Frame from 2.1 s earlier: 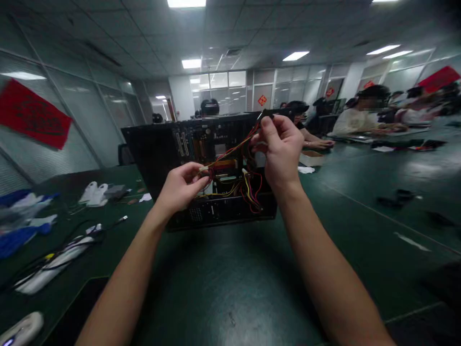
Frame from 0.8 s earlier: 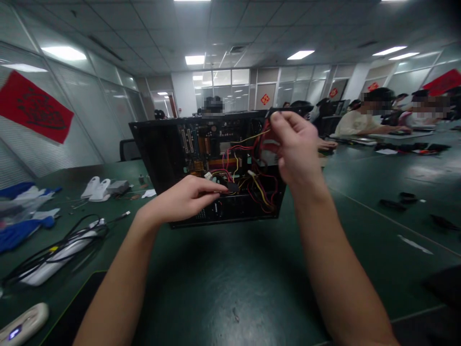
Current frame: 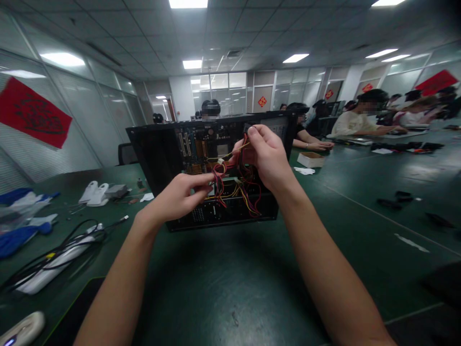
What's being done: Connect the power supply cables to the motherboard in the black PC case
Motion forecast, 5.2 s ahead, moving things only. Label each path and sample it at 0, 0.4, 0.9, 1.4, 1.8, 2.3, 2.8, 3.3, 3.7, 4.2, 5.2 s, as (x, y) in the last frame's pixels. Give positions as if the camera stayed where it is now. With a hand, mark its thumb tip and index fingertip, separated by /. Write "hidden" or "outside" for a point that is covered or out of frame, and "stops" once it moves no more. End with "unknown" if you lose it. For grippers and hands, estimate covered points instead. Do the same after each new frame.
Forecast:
red and yellow power cable with black SATA connectors: (235, 154) (251, 146) (246, 153) (194, 168) (187, 172) (206, 168) (200, 166) (226, 226) (230, 227) (238, 230) (264, 304)
left hand: (213, 191)/(222, 188) (198, 187)/(207, 191) (207, 185)/(209, 176) (177, 159)/(192, 154) (166, 159)/(184, 157) (160, 193)/(183, 208) (159, 174)/(169, 143) (215, 203)/(223, 203) (221, 199)/(228, 203) (228, 199)/(228, 207) (200, 193)/(204, 192)
right hand: (249, 123)/(246, 136) (280, 108)/(269, 123) (265, 121)/(255, 133) (224, 180)/(221, 179) (213, 194)/(208, 199) (254, 128)/(243, 137) (233, 145)/(232, 164) (214, 203)/(225, 211) (230, 191)/(207, 180) (229, 199)/(221, 204) (203, 201)/(207, 199)

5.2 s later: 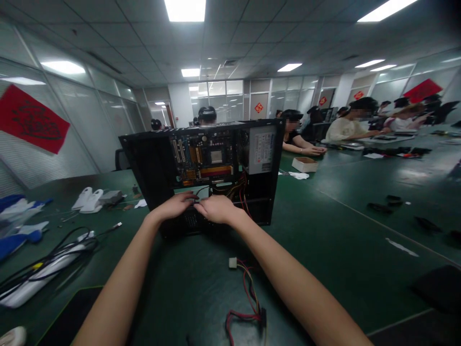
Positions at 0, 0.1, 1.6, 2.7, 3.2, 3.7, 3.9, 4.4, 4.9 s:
red and yellow power cable with white Molex connectors: hidden hidden (200, 189) (204, 252) (260, 241) (244, 254) (233, 252) (264, 218) (248, 191)
left hand: (193, 199)/(198, 198) (195, 200)/(199, 195) (190, 178)/(187, 168) (184, 164)/(186, 161) (238, 224)/(246, 207) (214, 211)/(236, 205) (204, 219)/(244, 210) (228, 218)/(239, 214) (217, 198)/(223, 195)
right hand: (195, 207)/(201, 205) (197, 214)/(200, 207) (181, 208)/(182, 213) (195, 166)/(193, 185) (210, 149)/(208, 166) (184, 176)/(189, 195) (200, 157)/(202, 176) (205, 157)/(214, 179) (197, 165)/(199, 195)

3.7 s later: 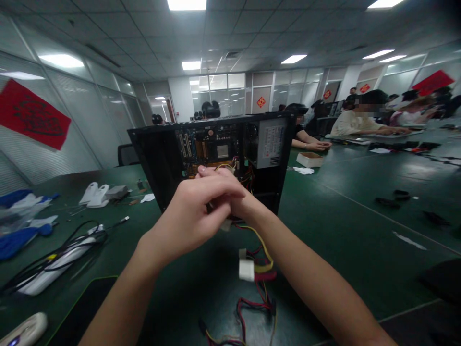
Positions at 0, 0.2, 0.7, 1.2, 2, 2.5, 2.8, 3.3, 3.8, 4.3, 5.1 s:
red and yellow power cable with white Molex connectors: (261, 245) (250, 243) (279, 211) (262, 183) (229, 194) (200, 181) (202, 184) (221, 243) (246, 242) stops
yellow and black cable with white 4-pin connector: hidden hidden hidden hidden hidden hidden hidden hidden hidden (216, 171) (227, 184)
left hand: (230, 203)/(253, 197) (219, 211)/(261, 202) (243, 211)/(254, 207) (232, 190)/(238, 188) (224, 200)/(225, 199) (214, 182)/(206, 179) (217, 186)/(214, 180) (204, 201)/(200, 203) (215, 245)/(220, 230) (210, 195)/(215, 166) (219, 190)/(221, 186)
right hand: (197, 169)/(201, 189) (211, 150)/(214, 169) (217, 150)/(226, 172) (210, 158)/(211, 188) (224, 170)/(215, 167) (222, 181)/(207, 180) (214, 186)/(205, 190) (221, 158)/(213, 170) (212, 196)/(215, 196) (221, 159)/(220, 164) (219, 172)/(214, 176)

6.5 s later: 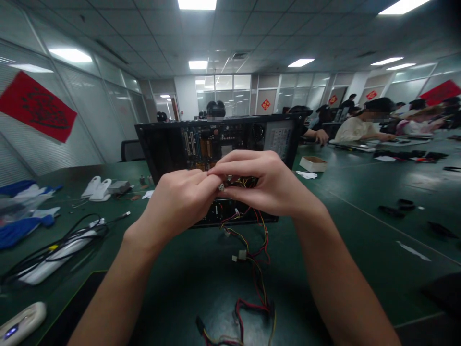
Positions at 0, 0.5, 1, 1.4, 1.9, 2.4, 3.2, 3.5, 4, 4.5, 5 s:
red and yellow power cable with black SATA connectors: (264, 307) (264, 307) (267, 299) (274, 278) (279, 277) stops
yellow and black cable with white 4-pin connector: (226, 185) (226, 200) (271, 228) (271, 228) (271, 228) (271, 228) (271, 228) hidden hidden hidden hidden
multicolored cable bundle with black 24-pin connector: hidden hidden hidden hidden hidden hidden (233, 192) (233, 183) (213, 208) (211, 213) (220, 231)
left hand: (216, 187)/(212, 192) (218, 225)/(214, 230) (229, 250)/(228, 236) (234, 256)/(233, 243) (231, 251)/(229, 236) (234, 252)/(232, 239) (222, 199)/(222, 175) (224, 203)/(225, 176) (210, 192)/(208, 187) (205, 199)/(206, 195) (224, 245)/(217, 224)
right hand: (220, 191)/(205, 184) (235, 160)/(232, 164) (237, 190)/(242, 191) (234, 193)/(234, 194) (238, 187)/(242, 187) unknown

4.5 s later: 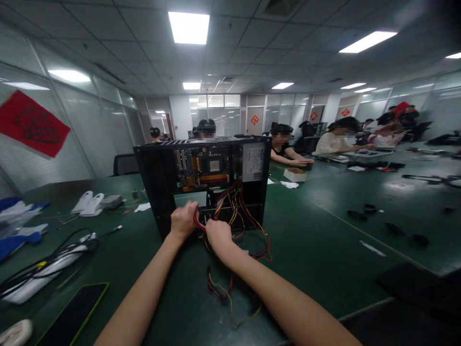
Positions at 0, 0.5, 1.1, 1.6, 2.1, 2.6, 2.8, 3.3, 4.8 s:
multicolored cable bundle with black 24-pin connector: (200, 223) (208, 239) (219, 245) (222, 241) (224, 238) (227, 240) stops
left hand: (195, 210)/(196, 206) (210, 250)/(204, 232) (224, 255)/(228, 240) (218, 246)/(225, 240) (218, 245)/(223, 237) (220, 249)/(225, 236) stops

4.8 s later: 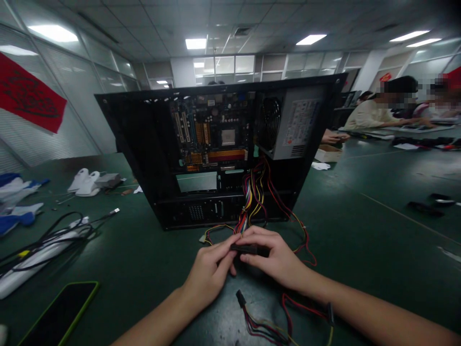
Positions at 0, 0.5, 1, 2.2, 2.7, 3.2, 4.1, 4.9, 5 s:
multicolored cable bundle with black 24-pin connector: (246, 243) (244, 233) (283, 99) (270, 142) (284, 154) (264, 146) (253, 152) (252, 145) (251, 146)
left hand: (234, 251)/(242, 232) (239, 247)/(244, 232) (276, 117)/(275, 100) (279, 158)/(237, 160) (300, 206)/(290, 122) (282, 182)/(257, 125) (262, 180)/(254, 135) (268, 182)/(256, 132) (268, 179)/(255, 131)
right hand: (241, 256)/(234, 246) (242, 240)/(240, 244) (305, 54)/(270, 113) (284, 79)/(270, 145) unknown

